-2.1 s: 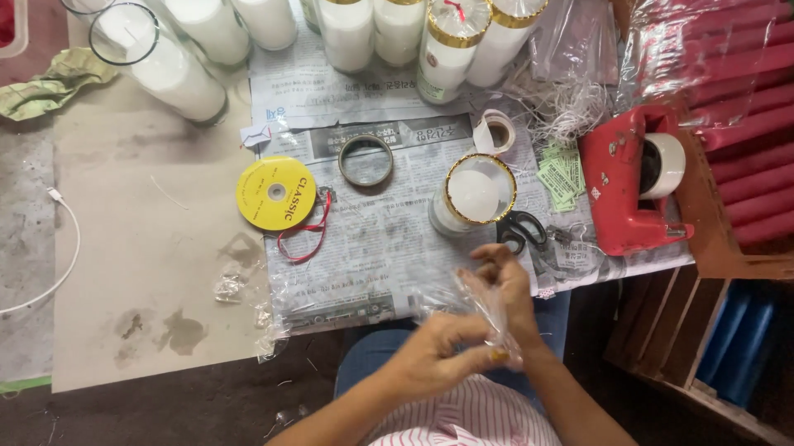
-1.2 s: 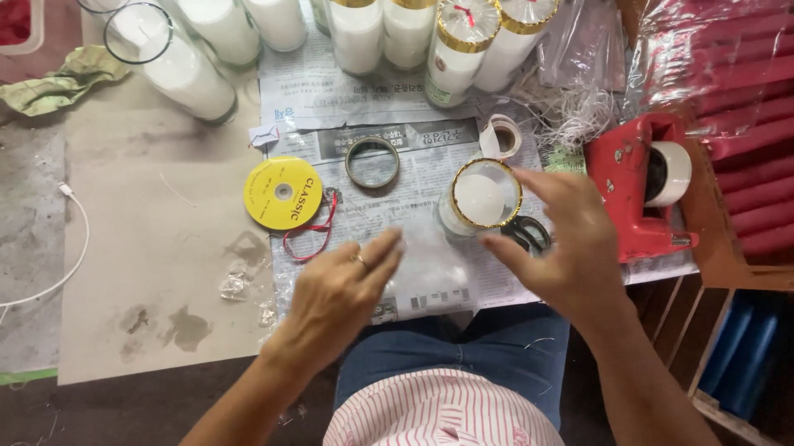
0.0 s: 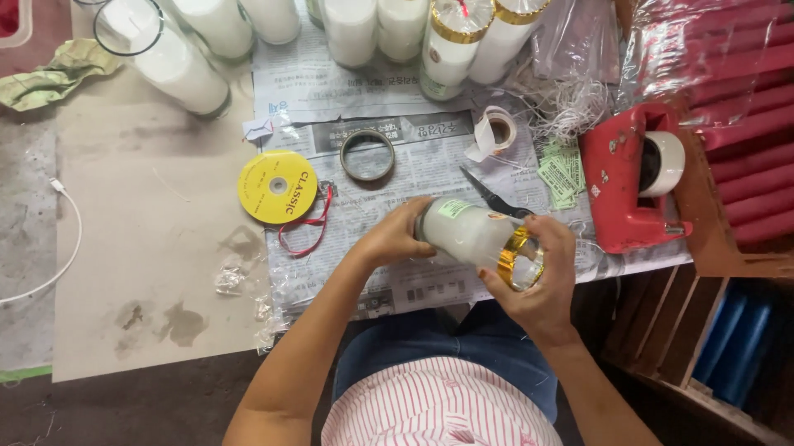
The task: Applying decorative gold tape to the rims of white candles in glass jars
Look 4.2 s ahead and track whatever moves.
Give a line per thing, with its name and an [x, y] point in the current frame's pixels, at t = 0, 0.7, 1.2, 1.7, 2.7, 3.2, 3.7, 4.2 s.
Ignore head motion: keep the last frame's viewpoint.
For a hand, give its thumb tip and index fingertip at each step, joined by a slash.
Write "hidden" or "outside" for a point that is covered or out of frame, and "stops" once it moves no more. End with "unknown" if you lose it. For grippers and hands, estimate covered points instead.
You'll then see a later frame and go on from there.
white candle in gold-rimmed glass jar: [478, 238] [452, 194] [452, 194] [452, 194] [468, 208] [449, 215] stops
clear cellophane wrapping sheet: [444, 251] [452, 215] [459, 207] [467, 162] [474, 198] [439, 216] [423, 216] [422, 215]
left hand: [433, 252]/[440, 201] [414, 203]/[408, 178] [413, 185]/[408, 162] [410, 170]/[409, 149] [508, 129]/[461, 160] [347, 183]/[358, 213] [362, 254]/[356, 226] [338, 192]/[331, 203]
right hand: [479, 269]/[528, 219] [505, 187]/[505, 159] [513, 172]/[508, 165] [532, 106]/[525, 100] [484, 253]/[487, 234] [541, 212]/[539, 214] [536, 206]/[535, 208] [535, 206]/[537, 205]

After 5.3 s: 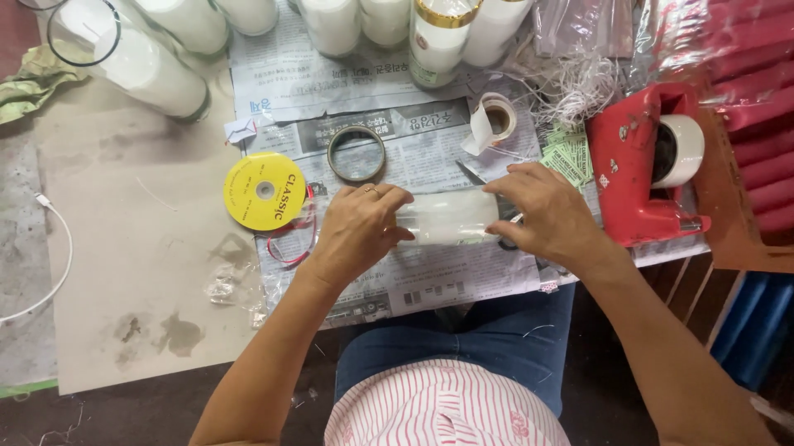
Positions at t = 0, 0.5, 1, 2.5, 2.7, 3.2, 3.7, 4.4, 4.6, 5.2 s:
left hand: [410, 236]/[407, 204] [406, 217]/[399, 223] [405, 218]/[394, 222] [401, 209]/[401, 211] [401, 210]/[418, 217] [417, 254]/[420, 211] [410, 247]/[409, 204] [411, 245]/[409, 202] [409, 246]/[408, 202] [405, 247]/[408, 203]
right hand: [490, 229]/[489, 187] [495, 213]/[494, 207] [547, 196]/[551, 184] [495, 215]/[505, 223] [503, 212]/[508, 221] [597, 214]/[595, 212] [697, 214]/[689, 212] [621, 263]/[618, 264] [554, 245]/[550, 236] [469, 192]/[480, 173]

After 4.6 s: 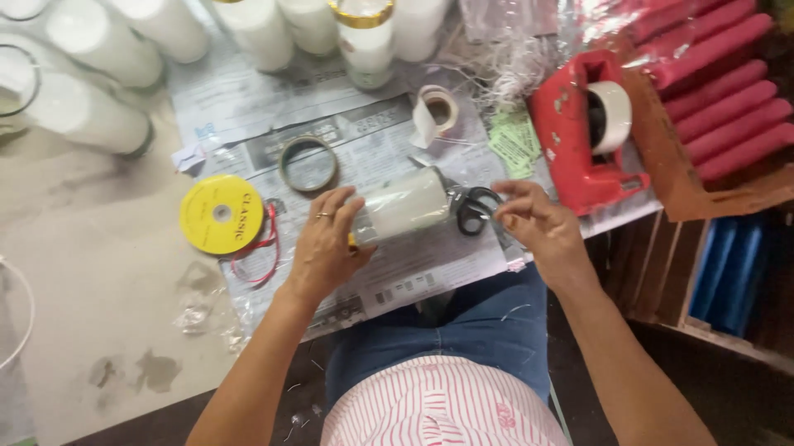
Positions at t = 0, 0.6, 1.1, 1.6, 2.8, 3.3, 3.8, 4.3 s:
white candle in gold-rimmed glass jar: [397, 208] [394, 206] [395, 208] [397, 212] [378, 215] [383, 216] [411, 225] [417, 200]
clear cellophane wrapping sheet: [388, 212] [386, 209] [386, 211] [388, 215] [360, 224] [373, 220] [402, 230] [417, 200]
left hand: [371, 244]/[360, 201] [368, 246]/[361, 201] [369, 245]/[360, 201] [374, 246]/[361, 205] [364, 251]/[338, 204] [367, 262]/[333, 200] [431, 204]/[409, 192] [411, 237]/[384, 181]
right hand: [504, 221]/[499, 213] [419, 183]/[428, 162] [543, 139]/[549, 128] [631, 165]/[629, 166] [356, 225]/[352, 210] [353, 170]/[350, 161] [414, 243]/[412, 239] [404, 242]/[435, 192]

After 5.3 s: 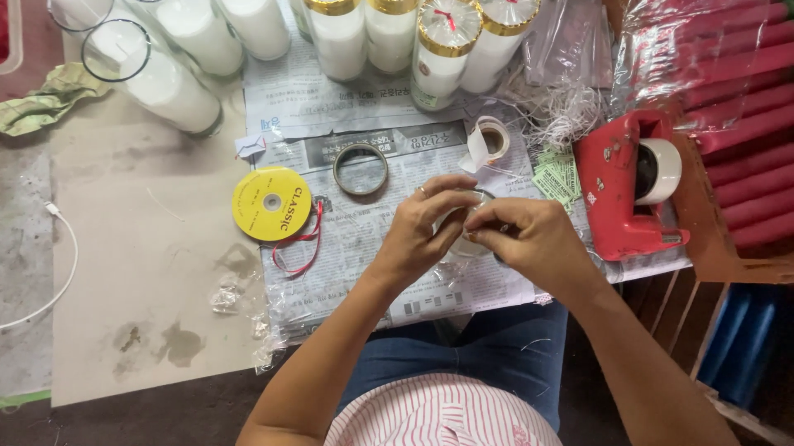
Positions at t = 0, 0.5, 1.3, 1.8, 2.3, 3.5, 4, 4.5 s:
strip of clear adhesive tape: hidden hidden [691, 210] [561, 275] [474, 214] hidden hidden hidden
left hand: [470, 212]/[484, 203] [479, 229]/[477, 203] [479, 222]/[473, 204] [478, 220]/[467, 211] [465, 217]/[464, 211] [463, 221]/[465, 215] [463, 222]/[463, 215] [420, 228]/[416, 200]
right hand: [474, 240]/[466, 229] [524, 222]/[521, 208] [699, 232]/[700, 226] [580, 272]/[577, 269] [471, 234]/[477, 221] [673, 224]/[670, 220] [625, 269]/[624, 271] [493, 233]/[481, 228]

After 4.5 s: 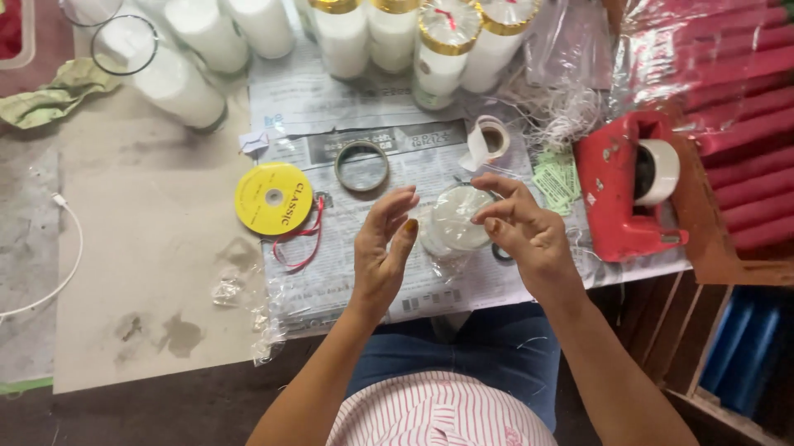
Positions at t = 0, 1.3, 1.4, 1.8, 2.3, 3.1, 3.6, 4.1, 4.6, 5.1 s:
white candle in gold-rimmed glass jar: [458, 223] [470, 236] [476, 213] [469, 220] [487, 224] [462, 218] stops
clear cellophane wrapping sheet: [455, 229] [463, 218] [471, 204] [481, 207] [496, 212] [469, 209] stops
short white string: hidden hidden hidden hidden hidden hidden hidden [594, 243] [537, 313] [506, 302]
left hand: [416, 222]/[412, 195] [486, 252]/[459, 219] [493, 256]/[459, 203] [482, 264]/[458, 183] [479, 205]/[481, 210] [379, 221]/[368, 190] [376, 257]/[378, 245] [434, 296]/[441, 289] [534, 280]/[535, 277] [510, 294]/[513, 291]
right hand: [487, 227]/[475, 222] [521, 242]/[517, 204] [492, 252]/[507, 190] [509, 209]/[515, 198] [437, 250]/[460, 193] [525, 222]/[524, 187] [589, 235]/[576, 232] [596, 242]/[590, 244] [538, 313]/[535, 308] [555, 307]/[535, 301]

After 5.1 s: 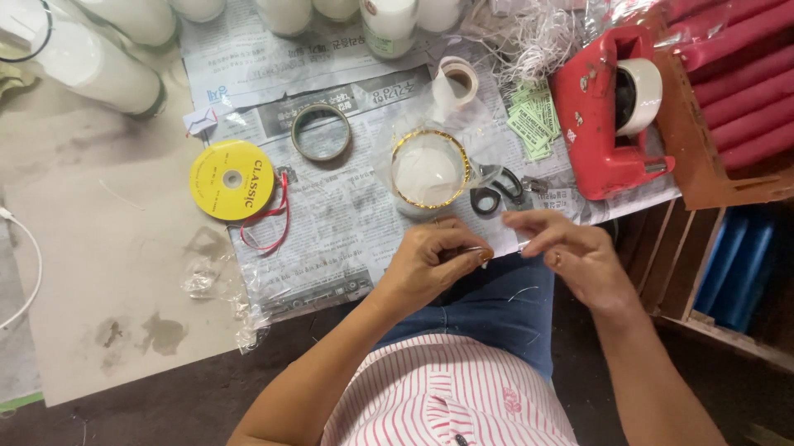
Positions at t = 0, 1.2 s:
clear cellophane wrapping sheet: [432, 164] [448, 162]
left hand: [487, 252]/[490, 248] [447, 164]/[450, 156]
right hand: [535, 259]/[515, 255] [427, 197]/[436, 186]

